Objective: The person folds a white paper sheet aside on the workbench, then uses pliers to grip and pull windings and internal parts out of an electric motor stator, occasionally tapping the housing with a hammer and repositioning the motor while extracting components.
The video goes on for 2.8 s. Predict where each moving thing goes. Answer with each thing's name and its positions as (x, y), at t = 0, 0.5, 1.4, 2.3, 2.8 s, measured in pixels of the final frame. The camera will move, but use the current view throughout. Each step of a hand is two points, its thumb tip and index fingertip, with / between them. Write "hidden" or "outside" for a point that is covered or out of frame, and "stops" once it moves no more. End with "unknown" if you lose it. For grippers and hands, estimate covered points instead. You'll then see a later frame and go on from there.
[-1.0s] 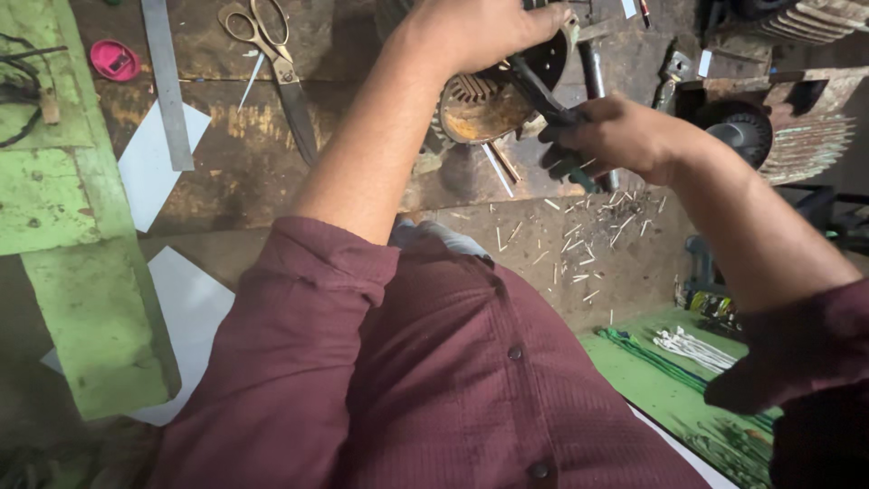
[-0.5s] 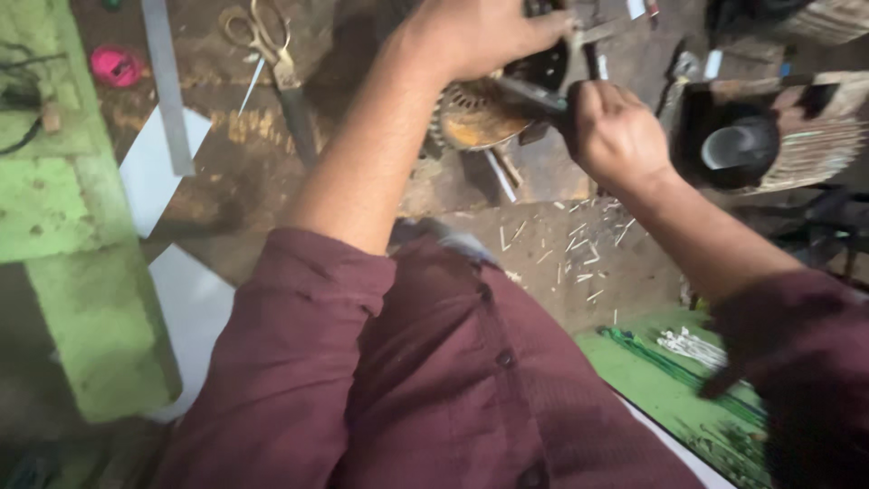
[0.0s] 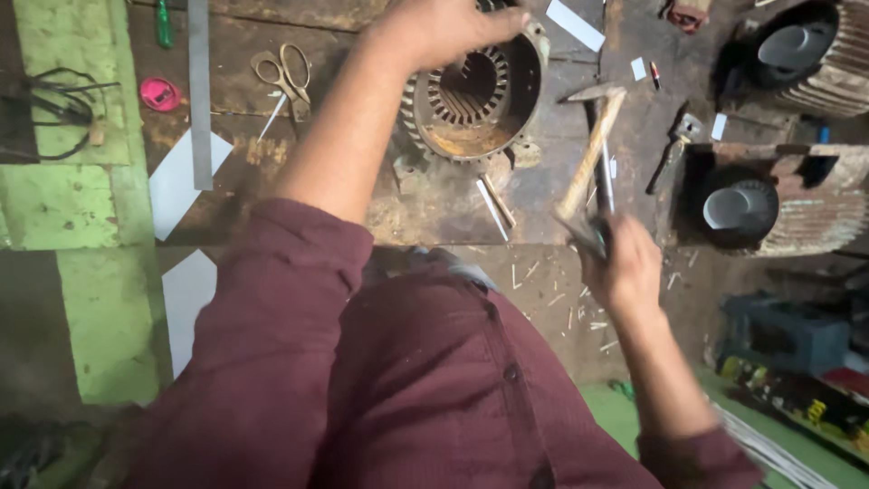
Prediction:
electric motor stator housing: (471, 88) (449, 56) (303, 106) (348, 93) (366, 132)
dark pliers: (592, 239) (597, 265) (629, 178) (613, 161) (627, 178)
flat wooden stick: (591, 155) (603, 195) (652, 122) (618, 140) (594, 150)
metal-handled hammer: (602, 147) (602, 147) (602, 147) (602, 147) (611, 174)
left hand: (521, 19)/outside outside (271, 120)/(231, 68) (246, 20)/(272, 4) (323, 167)/(290, 116)
right hand: (574, 240)/(597, 221) (579, 268)/(595, 255) (619, 200)/(636, 181) (589, 185)/(611, 181) (611, 259)/(624, 224)

